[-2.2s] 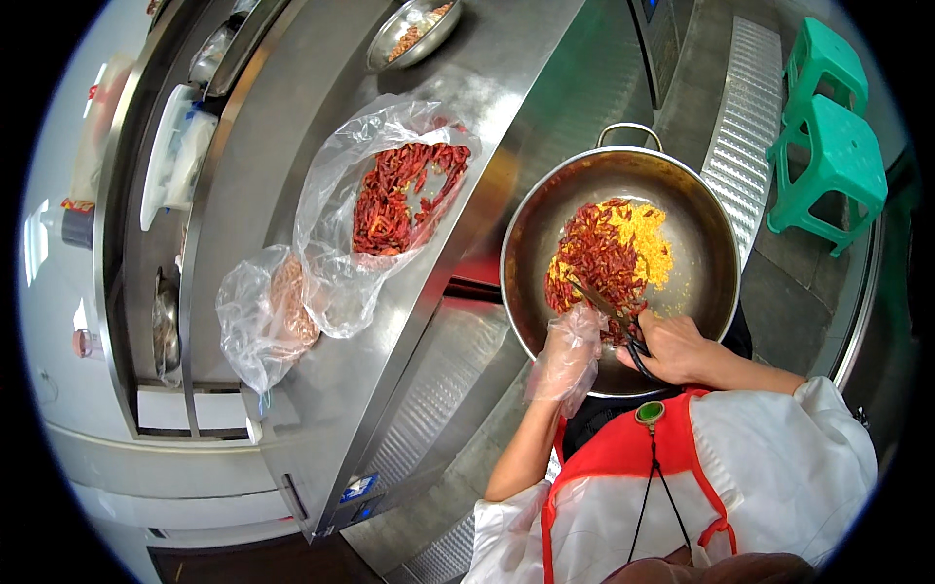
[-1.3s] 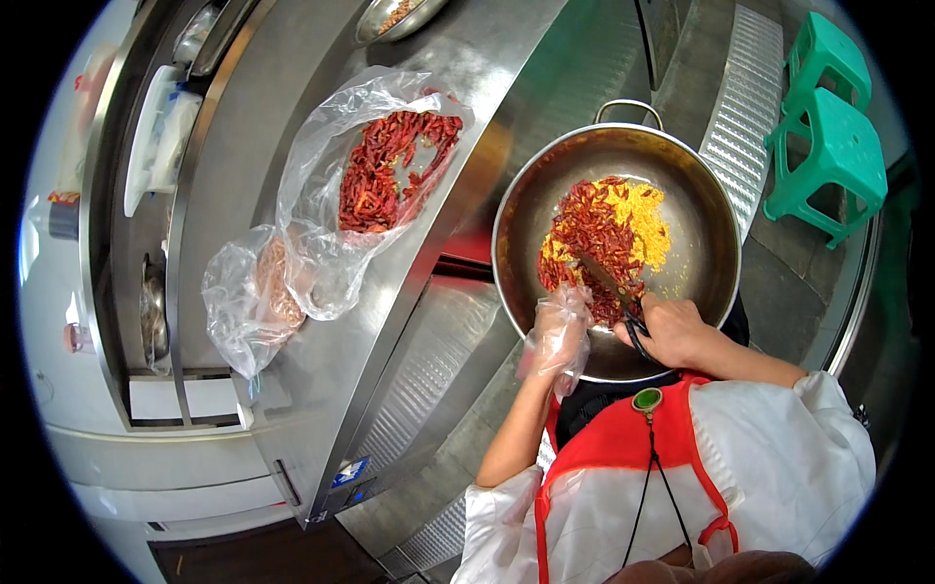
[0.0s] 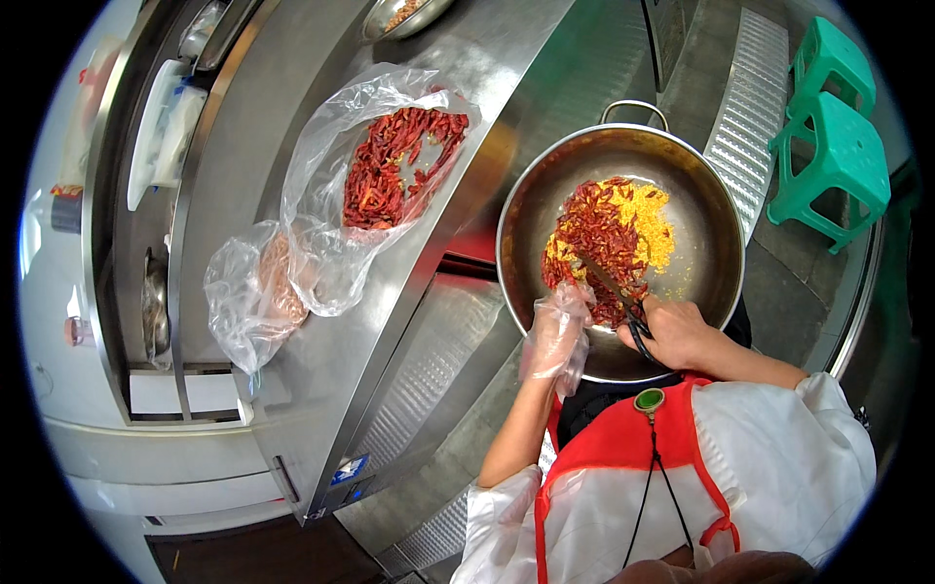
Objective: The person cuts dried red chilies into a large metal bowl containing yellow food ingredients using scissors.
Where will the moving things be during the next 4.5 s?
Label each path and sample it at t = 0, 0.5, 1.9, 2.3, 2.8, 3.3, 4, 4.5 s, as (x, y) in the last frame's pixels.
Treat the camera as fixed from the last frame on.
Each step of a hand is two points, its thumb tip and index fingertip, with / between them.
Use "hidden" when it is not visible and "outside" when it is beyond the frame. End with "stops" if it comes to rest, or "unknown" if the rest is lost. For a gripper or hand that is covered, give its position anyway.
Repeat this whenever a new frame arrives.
handful of dried red chilies: hidden hidden hidden hidden hidden hidden (385, 150) (345, 173)
left hand: (579, 291)/(589, 301) (588, 298)/(592, 305) (428, 211)/(425, 212) (402, 151)/(400, 139) (376, 151)/(363, 146) (392, 152)/(401, 154) (414, 157)/(400, 153) (356, 168)/(359, 169)

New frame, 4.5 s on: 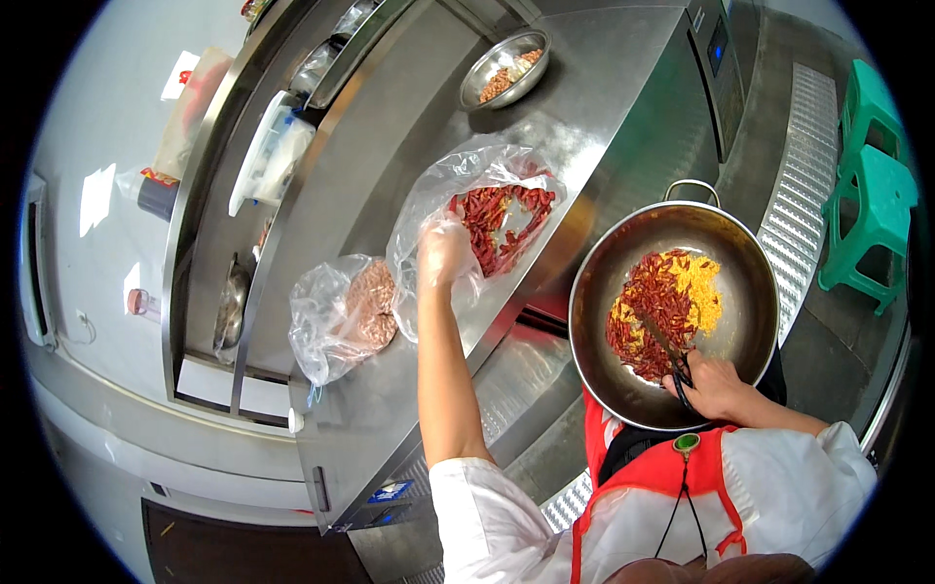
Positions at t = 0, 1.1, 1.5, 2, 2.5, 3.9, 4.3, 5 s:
handful of dried red chilies: (449, 222) (649, 343) (651, 347) (643, 350) (647, 352) (644, 351) (640, 348) (627, 340)
left hand: (460, 219)/(461, 220) (655, 351)/(661, 363) (657, 359)/(662, 368) (646, 350)/(655, 363) (651, 357)/(658, 367) (651, 352)/(652, 368) (648, 352)/(652, 353) (636, 348)/(637, 350)

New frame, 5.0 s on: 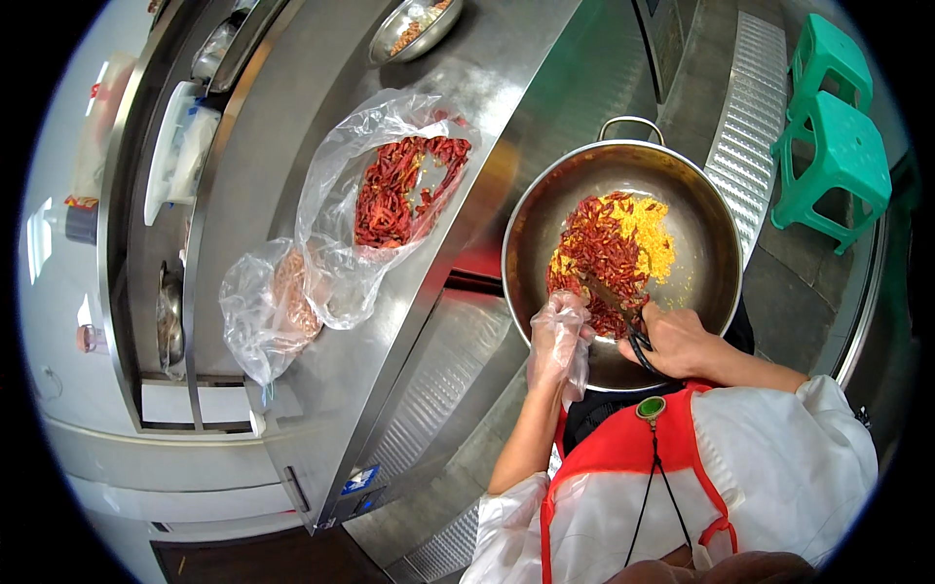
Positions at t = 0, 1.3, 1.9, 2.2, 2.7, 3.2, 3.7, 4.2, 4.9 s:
handful of dried red chilies: hidden hidden hidden hidden hidden (389, 173) (394, 211) (575, 278) (581, 288)
left hand: (580, 304)/(581, 306) (592, 305)/(591, 308) (520, 272)/(519, 260) (389, 184)/(389, 179) (399, 185)/(389, 183) (405, 176)/(399, 177) (409, 199)/(414, 205) (575, 282)/(575, 282) (590, 288)/(592, 302)

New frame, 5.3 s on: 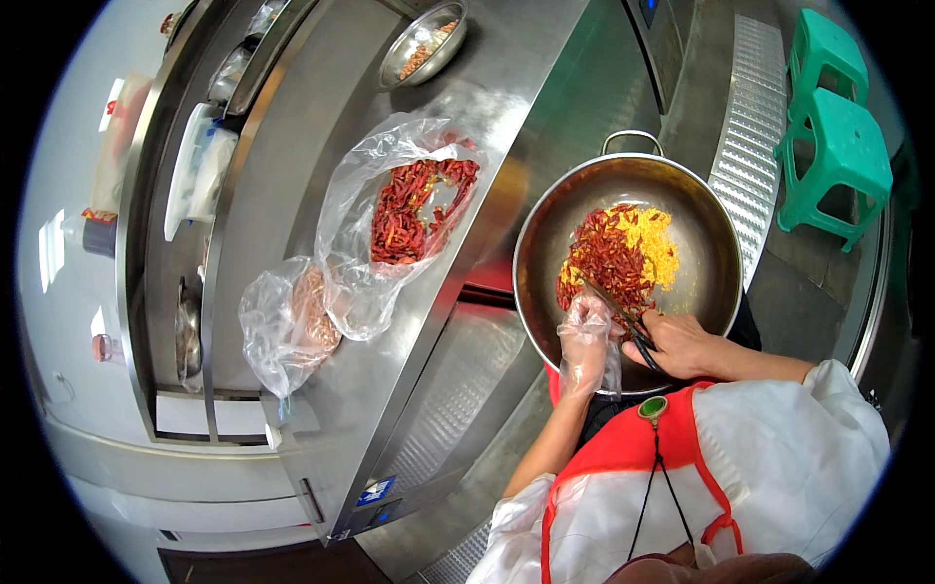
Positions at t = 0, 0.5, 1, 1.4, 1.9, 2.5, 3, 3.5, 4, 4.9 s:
handful of dried red chilies: hidden hidden hidden hidden hidden hidden hidden (361, 224) (574, 285) (596, 297)
left hand: (600, 300)/(603, 310) (612, 294)/(613, 306) (602, 299)/(599, 300) (606, 302)/(605, 312) (606, 300)/(605, 305) (545, 290)/(540, 287) (417, 202)/(416, 200) (365, 217)/(374, 220) (577, 287)/(583, 297) (604, 301)/(606, 312)

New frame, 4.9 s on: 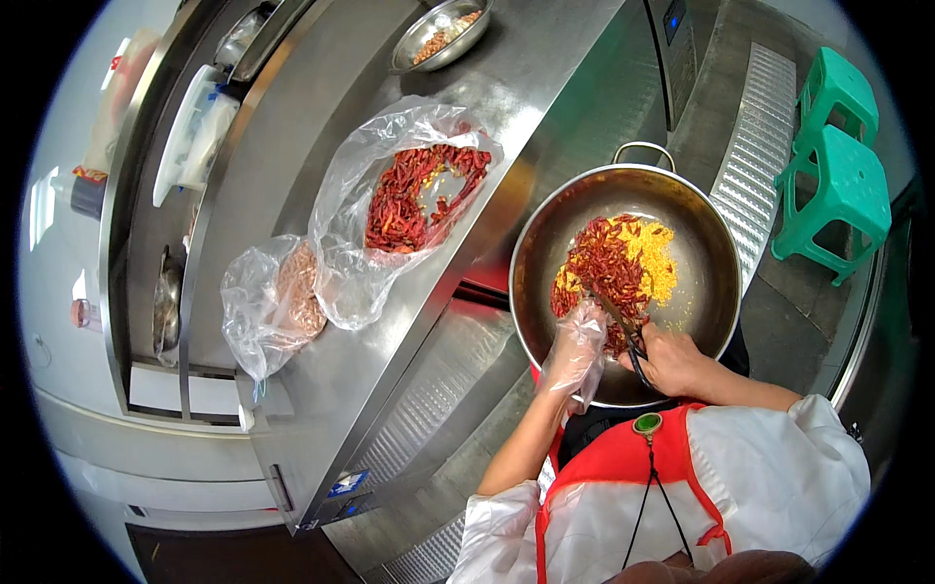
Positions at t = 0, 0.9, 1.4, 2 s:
left hand: (600, 311)/(601, 322) (594, 321)/(593, 332) (596, 321)/(593, 332) (575, 309)/(571, 302)

